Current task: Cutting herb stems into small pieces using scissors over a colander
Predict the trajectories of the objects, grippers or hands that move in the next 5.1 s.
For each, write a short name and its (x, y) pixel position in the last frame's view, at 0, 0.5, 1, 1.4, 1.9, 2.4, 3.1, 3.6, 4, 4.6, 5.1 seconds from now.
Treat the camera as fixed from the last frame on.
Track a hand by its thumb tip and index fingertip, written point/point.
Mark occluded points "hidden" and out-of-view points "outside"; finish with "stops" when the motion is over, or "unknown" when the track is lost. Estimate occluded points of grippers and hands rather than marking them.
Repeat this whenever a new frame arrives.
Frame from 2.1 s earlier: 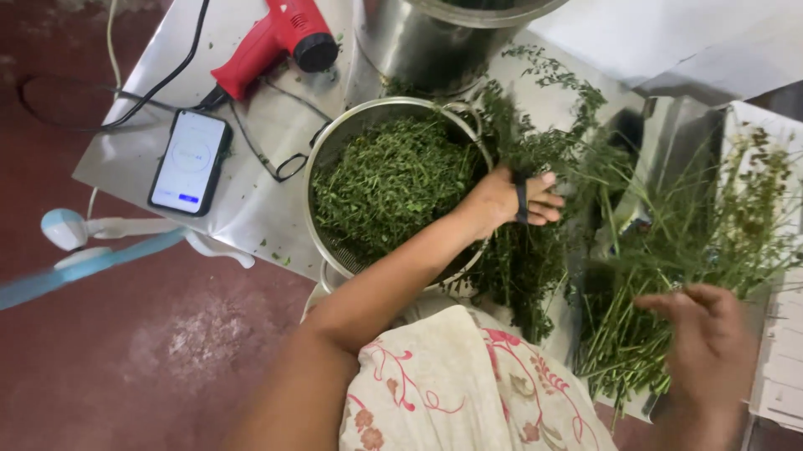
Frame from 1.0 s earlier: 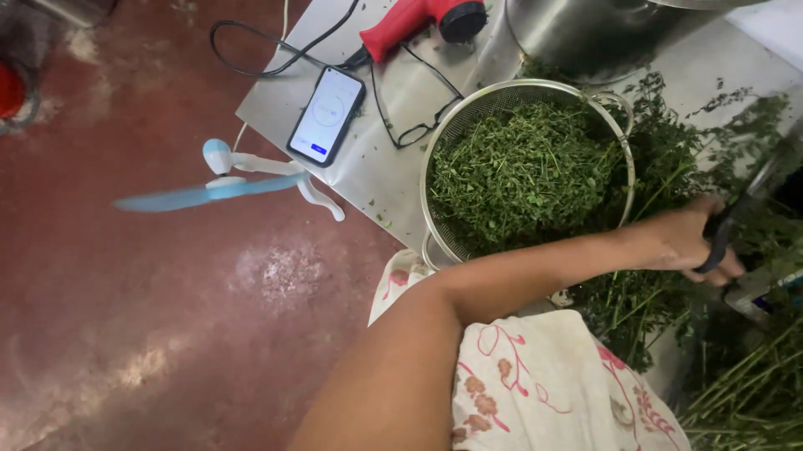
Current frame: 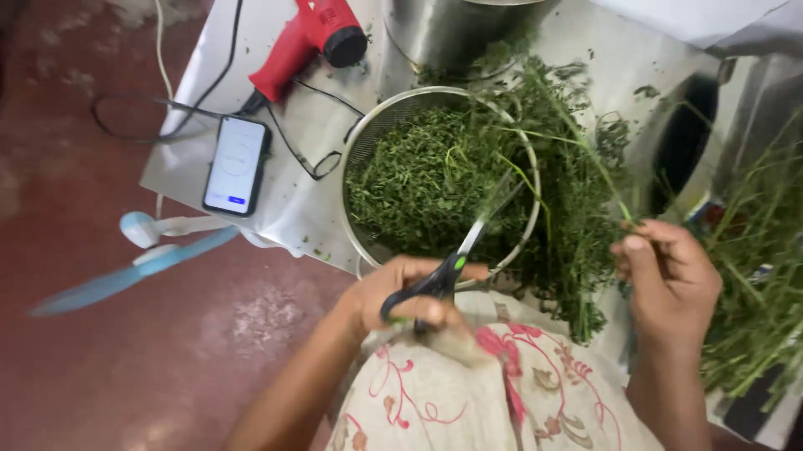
black and green scissors: (458, 261) (374, 257) (455, 265) (460, 257) (470, 255) (472, 251) (445, 254) (434, 237) (430, 234) (436, 231) (439, 241)
branched leafy herb stem: (583, 144) (543, 136) (525, 137) (502, 148) (492, 146) (494, 156) (480, 157) (485, 167) (486, 168) (480, 187) (508, 184)
left hand: (443, 311)/(483, 268) (321, 298)/(414, 263) (421, 291)/(482, 294) (435, 289)/(484, 286) (440, 290)/(493, 284) (459, 293)/(492, 273) (440, 309)/(475, 255) (425, 288)/(469, 249) (422, 284)/(462, 252) (425, 280)/(467, 250) (428, 289)/(469, 263)
right hand: (637, 235)/(642, 231) (591, 213)/(593, 184) (563, 193)/(550, 202) (541, 209)/(535, 213) (536, 214)/(529, 219) (545, 213)/(535, 223) (512, 218)/(515, 203) (521, 223)/(526, 212) (528, 225)/(536, 216) (539, 242)/(537, 230) (566, 249)/(564, 237)

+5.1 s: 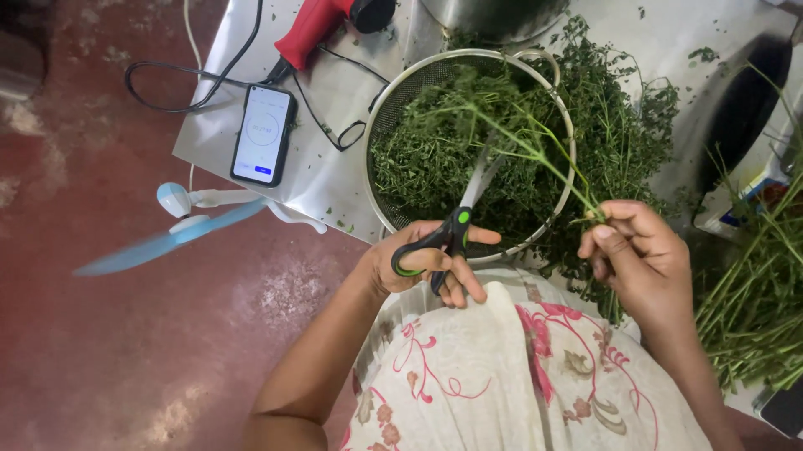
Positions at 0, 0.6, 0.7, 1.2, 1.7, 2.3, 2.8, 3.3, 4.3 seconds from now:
black and green scissors: (463, 217) (469, 217) (472, 216) (453, 227) (454, 241) (429, 202) (445, 254) (454, 244) (445, 241)
branched leafy herb stem: (540, 158) (532, 180) (534, 184) (572, 169) (558, 188) hidden hidden hidden hidden
small thin herb sprig: hidden hidden hidden hidden hidden (525, 176) (500, 162) (524, 170) (512, 183)
left hand: (451, 266)/(494, 241) (455, 260)/(498, 236) (459, 262)/(499, 235) (445, 274)/(480, 239) (438, 290)/(483, 251) (433, 242)/(463, 216) (445, 302)/(466, 264) (452, 291)/(463, 247) (430, 289)/(441, 229)
right hand: (600, 229)/(598, 216) (601, 236)/(592, 217) (604, 235)/(595, 215) (644, 224)/(643, 206) (641, 243)/(646, 224) (602, 221)/(606, 180) (536, 177)/(529, 177) (562, 194)/(545, 182) (535, 201)/(525, 190)

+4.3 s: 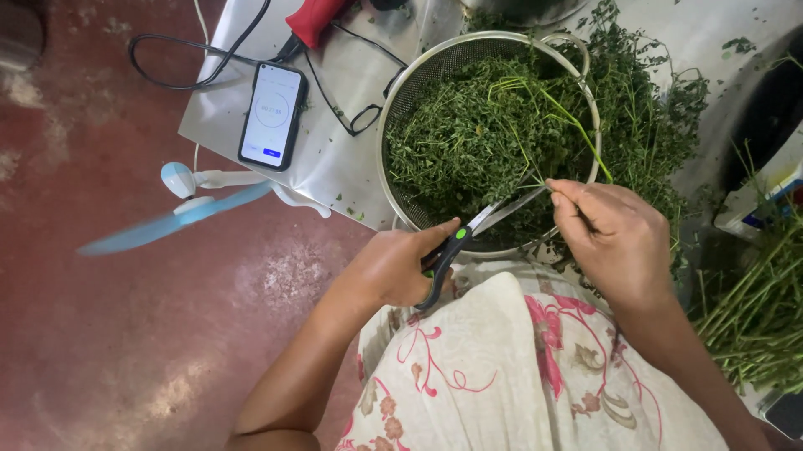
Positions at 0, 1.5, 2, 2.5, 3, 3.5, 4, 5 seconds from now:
black and green scissors: (462, 233) (489, 205) (450, 147) (436, 164) (458, 176) (507, 225) (503, 244) (502, 233)
small thin herb sprig: (536, 175) (616, 205) hidden hidden hidden hidden hidden hidden
long leafy herb stem: hidden hidden hidden hidden (679, 214) (725, 176) (612, 177) (573, 195)
left hand: (445, 281)/(458, 220) (478, 243)/(497, 209) (472, 192)/(476, 174) (457, 212)/(464, 181) (483, 231)/(488, 187) (489, 278)/(518, 217) (456, 279)/(504, 211) (453, 263)/(502, 205)
right hand: (561, 195)/(551, 183) (664, 232)/(653, 225) outside (620, 231)/(631, 230) (683, 230)/(690, 226) (726, 235)/(720, 222) (611, 226)/(619, 223) (585, 241)/(593, 226)

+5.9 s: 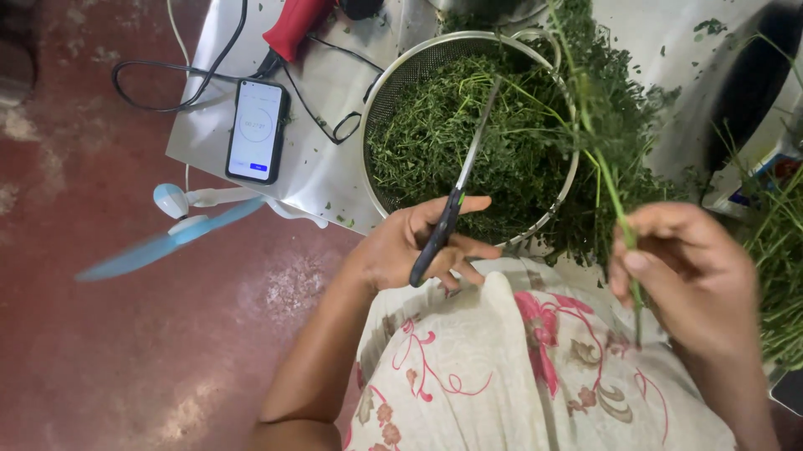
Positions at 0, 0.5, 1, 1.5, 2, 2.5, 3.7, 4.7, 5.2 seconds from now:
black and green scissors: (455, 197) (508, 209) (543, 233) (509, 217) (498, 202) (494, 203) (457, 199) (468, 214) (473, 210)
long leafy herb stem: (602, 163) (611, 123) (691, 128) (558, 133) (548, 141) (535, 124) (581, 125) (600, 219) (625, 244)
left hand: (464, 254)/(487, 200) (503, 269)/(529, 218) (521, 294)/(591, 268) (489, 278)/(555, 254) (493, 259)/(534, 251) (487, 270)/(549, 229) (466, 251)/(497, 228) (445, 264)/(489, 233) (471, 259)/(490, 246)
right hand: (630, 251)/(622, 231) (638, 194)/(625, 180) (674, 218)/(657, 225) (586, 236)/(585, 246) (570, 235)/(563, 245) (548, 219)/(537, 225) (600, 211)/(579, 221) (727, 269)/(701, 260) (738, 301)/(721, 285)

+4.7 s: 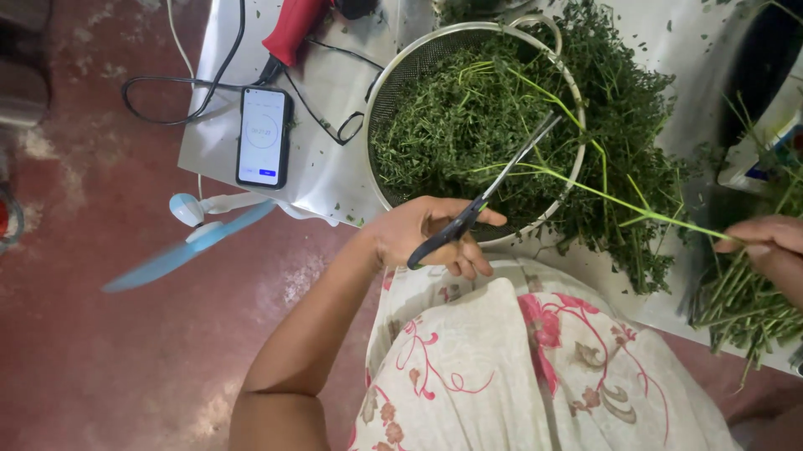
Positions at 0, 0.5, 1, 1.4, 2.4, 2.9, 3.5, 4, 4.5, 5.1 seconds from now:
black and green scissors: (479, 204) (484, 200) (423, 160) (462, 206) (592, 174) (455, 134) (618, 203) (561, 202) (582, 263) (560, 223)
long leafy herb stem: (615, 200) (642, 224) (798, 204) hidden hidden hidden hidden hidden hidden hidden
bent yellow-green herb stem: (571, 115) (571, 115) (571, 115) (571, 115) outside outside hidden hidden outside (646, 16)
left hand: (459, 256)/(502, 222) (484, 249)/(503, 235) (434, 191)/(451, 176) (492, 243)/(491, 213) (623, 237)/(611, 183) (501, 174)/(466, 121) (616, 256)/(660, 222) (563, 237)/(599, 216) (596, 337)/(621, 285) (582, 291)/(607, 242)
right hand: (751, 244)/(723, 236) (765, 275)/(745, 260) unknown

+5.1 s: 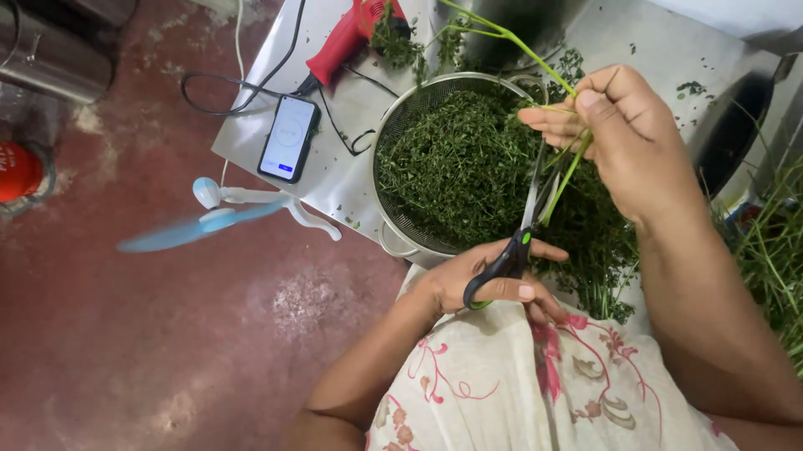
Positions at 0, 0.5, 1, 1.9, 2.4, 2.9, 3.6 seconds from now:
black and green scissors: (524, 237) (516, 224) (523, 234) (519, 216) (492, 235) (498, 236) (490, 216)
bent yellow-green herb stem: (537, 59) (515, 106) (534, 118) (515, 161) (546, 118) (561, 127) (560, 169)
left hand: (533, 292)/(563, 262) (531, 276)/(556, 241) (531, 287)/(564, 256) (529, 263)/(547, 241) (496, 288)/(531, 245) (495, 291)/(542, 260) (489, 270)/(537, 241)
right hand: (581, 95)/(573, 106) (568, 121)/(561, 128) (589, 138)/(580, 146) (570, 167)/(566, 184) (599, 143)/(592, 157) (618, 152)/(615, 163) (623, 178)/(617, 179)

